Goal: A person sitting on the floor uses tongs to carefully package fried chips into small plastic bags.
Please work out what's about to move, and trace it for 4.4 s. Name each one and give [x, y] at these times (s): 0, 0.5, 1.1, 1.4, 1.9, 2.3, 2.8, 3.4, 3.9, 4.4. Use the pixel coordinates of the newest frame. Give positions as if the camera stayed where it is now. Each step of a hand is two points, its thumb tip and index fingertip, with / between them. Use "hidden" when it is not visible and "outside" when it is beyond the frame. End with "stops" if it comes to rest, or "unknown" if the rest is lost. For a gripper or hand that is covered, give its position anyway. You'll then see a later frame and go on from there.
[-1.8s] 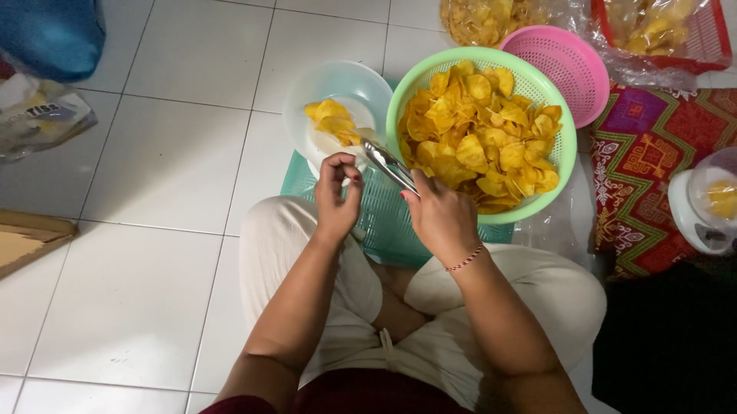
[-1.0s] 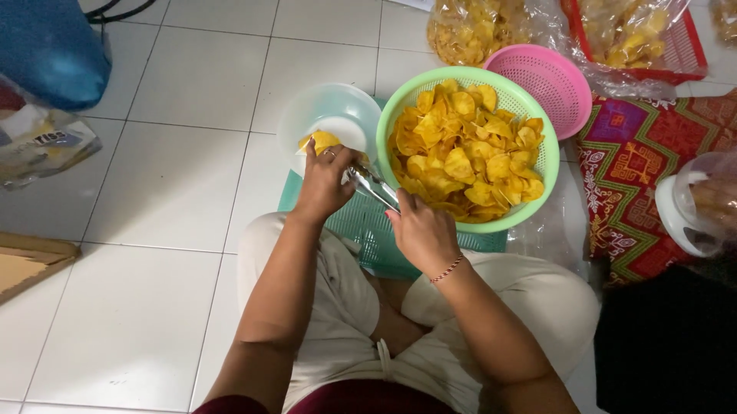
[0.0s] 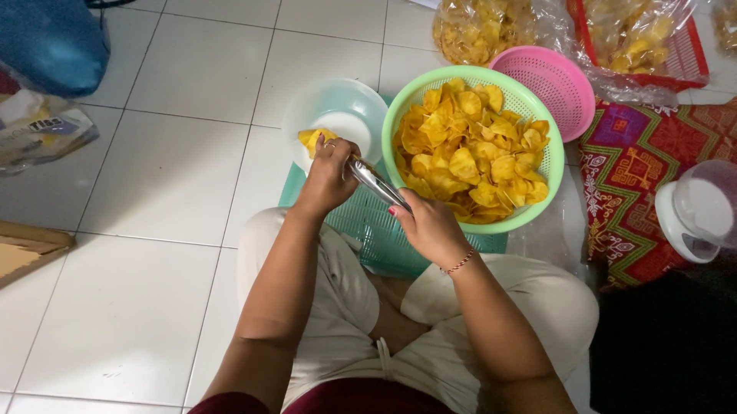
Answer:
metal tongs: [379, 185] [372, 184] [377, 185] [377, 185] [379, 188] [377, 186] [385, 196] [393, 198] [386, 190] [384, 193]
small plastic bag of chips: [319, 145] [319, 143] [318, 145] [319, 145] [319, 146] [321, 144] [342, 148] [338, 153] [339, 154] [329, 151]
left hand: [349, 170]/[355, 158] [351, 170]/[352, 157] [350, 166]/[353, 161] [347, 171]/[354, 158] [348, 166]/[353, 161] [347, 167]/[353, 157] [347, 171]/[353, 161] [336, 165]/[338, 155] [344, 169]/[345, 161] [344, 174]/[349, 165]
right hand: [396, 211]/[399, 195] [385, 215]/[396, 195] [391, 211]/[395, 198] [389, 212]/[396, 195] [391, 212]/[397, 200] [390, 213]/[397, 198] [402, 222]/[413, 203] [412, 226]/[417, 194] [399, 216]/[411, 190] [403, 215]/[407, 193]

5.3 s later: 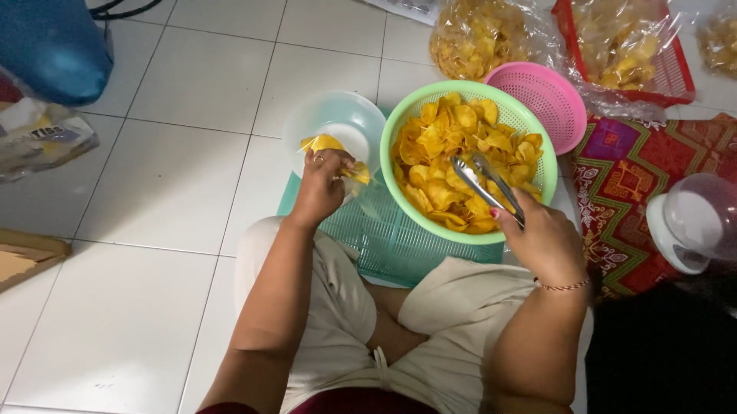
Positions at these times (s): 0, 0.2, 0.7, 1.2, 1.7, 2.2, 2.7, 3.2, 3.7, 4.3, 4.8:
metal tongs: [489, 190] [500, 182] [512, 170] [502, 168] [496, 173] [351, 212] [337, 139] outside [716, 109] [567, 143] [556, 224]
small plastic bag of chips: [336, 156] [337, 158] [338, 161] [338, 161] [338, 161] [338, 161] [336, 148] [572, 126] [654, 170] [533, 143] hidden
left hand: [335, 183]/[348, 172] [330, 184]/[349, 171] [301, 169]/[295, 139] [301, 164]/[280, 149] [301, 164]/[275, 147] [295, 163]/[281, 147] [295, 169]/[276, 148] [284, 167]/[269, 149] [277, 156]/[264, 140] [260, 165]/[250, 149] [272, 163]/[263, 153]
right hand: [498, 214]/[511, 195] [507, 216]/[528, 191] [507, 201]/[538, 179] [499, 198]/[530, 176] [494, 199]/[514, 177] [352, 243]/[377, 181] [377, 165]/[357, 110] [679, 85]/outside [721, 142]/outside [565, 174]/[576, 152] [536, 246]/[549, 242]

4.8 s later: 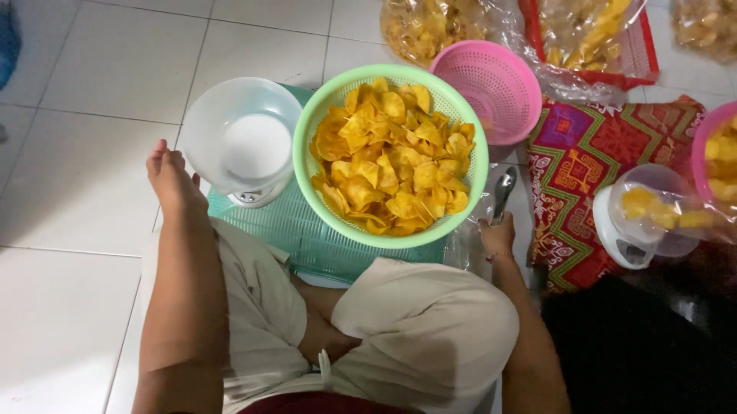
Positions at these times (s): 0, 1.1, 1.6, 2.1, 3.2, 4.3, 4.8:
metal tongs: [502, 195] [471, 294] [428, 171] [378, 152] [383, 182] [345, 188] [357, 180]
empty clear plastic bag: [474, 230] [404, 222] [225, 121] [206, 129] [280, 185] [295, 207] [293, 210]
left hand: [172, 150]/[161, 138] [397, 238]/[403, 199] [239, 136]/[226, 107] [231, 148]/[225, 129] [303, 177]/[297, 174] [296, 194]/[302, 218] [290, 188]/[308, 201]
right hand: [483, 219]/[496, 214] [428, 270]/[437, 257] [377, 205]/[393, 181] [326, 182]/[345, 166] [333, 195]/[352, 183] [330, 208]/[330, 197] [336, 204]/[337, 192]

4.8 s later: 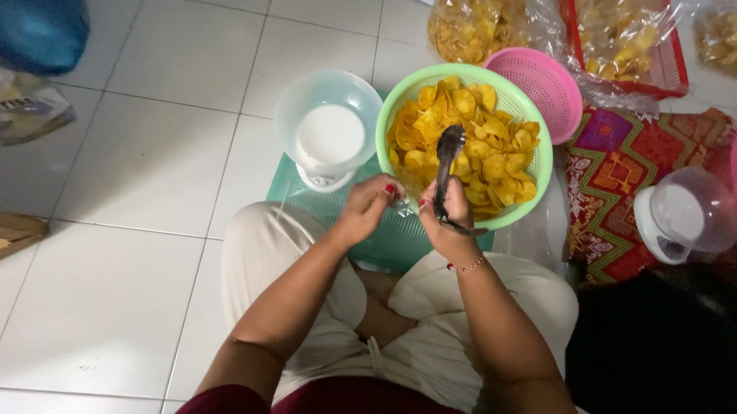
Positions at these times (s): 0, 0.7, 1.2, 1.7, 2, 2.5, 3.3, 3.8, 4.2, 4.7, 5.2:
metal tongs: [447, 182] [427, 209] [457, 171] [423, 191] [496, 160] [452, 220] [427, 186] [526, 159] [502, 223] [443, 207] [452, 201]
empty clear plastic bag: [386, 205] [372, 211] [403, 178] [359, 203] [403, 204] [400, 234] [407, 215] [426, 187] [433, 167] [393, 164] [402, 151]
left hand: [390, 184]/[401, 198] [391, 179]/[374, 199] [365, 168]/[365, 145] [326, 140]/[339, 138] [382, 176]/[377, 178] [414, 211]/[403, 211] [412, 212]/[417, 197] [383, 183]/[394, 176] [388, 183]/[388, 156] [403, 206]/[376, 147] [408, 204]/[386, 148]
right hand: [423, 203]/[427, 192] [396, 213]/[422, 193] [417, 217]/[425, 194] [413, 239]/[412, 216] [451, 201]/[459, 181] [421, 211]/[441, 197] [422, 206]/[428, 201] [474, 186]/[480, 187] [458, 185]/[464, 195] [396, 218]/[400, 213] [404, 218]/[414, 213]

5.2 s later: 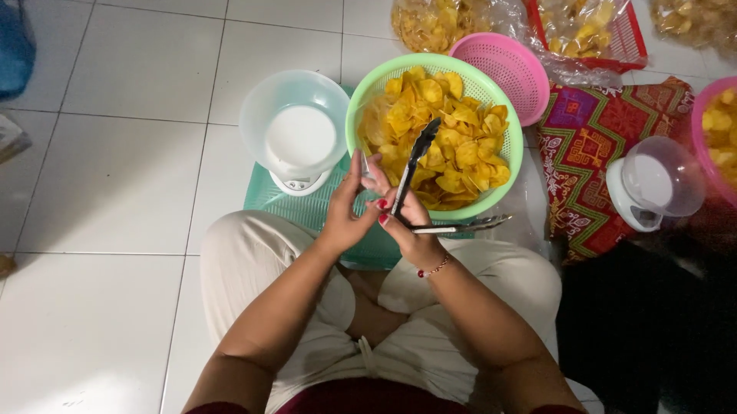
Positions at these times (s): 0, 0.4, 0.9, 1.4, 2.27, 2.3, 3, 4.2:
metal tongs: [424, 195] [417, 195] [413, 196] [415, 199] [436, 180] [437, 180] [437, 171] [409, 189]
empty clear plastic bag: [371, 149] [372, 143] [356, 149] [347, 145] [336, 151] [327, 139] [343, 152] [316, 156]
left hand: [382, 202]/[355, 148] [379, 206]/[346, 150] [376, 203]/[352, 155] [366, 199]/[350, 154] [363, 198]/[360, 158] [361, 194]/[360, 157] [380, 206]/[380, 167] [346, 195]/[347, 144]
right hand: [379, 217]/[387, 211] [376, 223]/[379, 214] [372, 218]/[379, 214] [369, 224]/[372, 215] [395, 219]/[385, 166] [396, 218]/[387, 165] [406, 211]/[391, 164] [376, 223]/[367, 187]

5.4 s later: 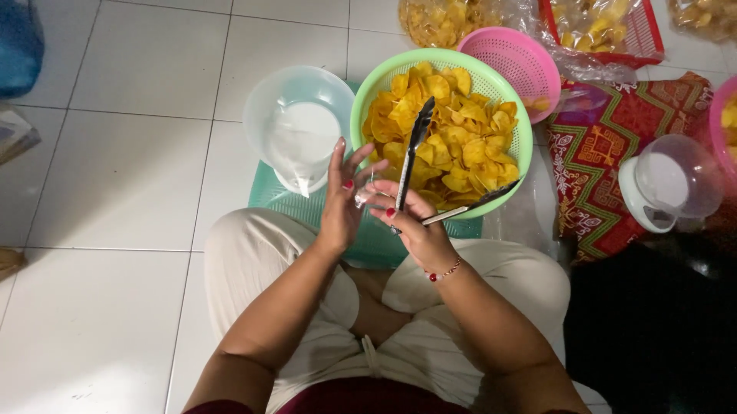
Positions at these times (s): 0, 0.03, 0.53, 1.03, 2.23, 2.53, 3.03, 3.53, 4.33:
metal tongs: [432, 184] [432, 186] [425, 185] [422, 184] [489, 143] [482, 144] [465, 163] [468, 169] [454, 186]
empty clear plastic bag: [322, 159] [325, 159] [320, 150] [333, 158] [293, 128] [279, 120] [285, 132] stops
left hand: [352, 186]/[343, 139] [355, 188]/[347, 140] [350, 191]/[331, 136] [343, 184]/[337, 136] [297, 134]/[304, 112] [276, 117]/[283, 97] [281, 135]/[287, 113] stops
right hand: [386, 212]/[377, 180] [384, 213]/[375, 181] [384, 218]/[368, 192] [388, 217]/[368, 203] [454, 180]/[462, 137] [494, 175]/[487, 166] [477, 182]/[484, 165] [482, 188]/[485, 174] [471, 195]/[474, 191]

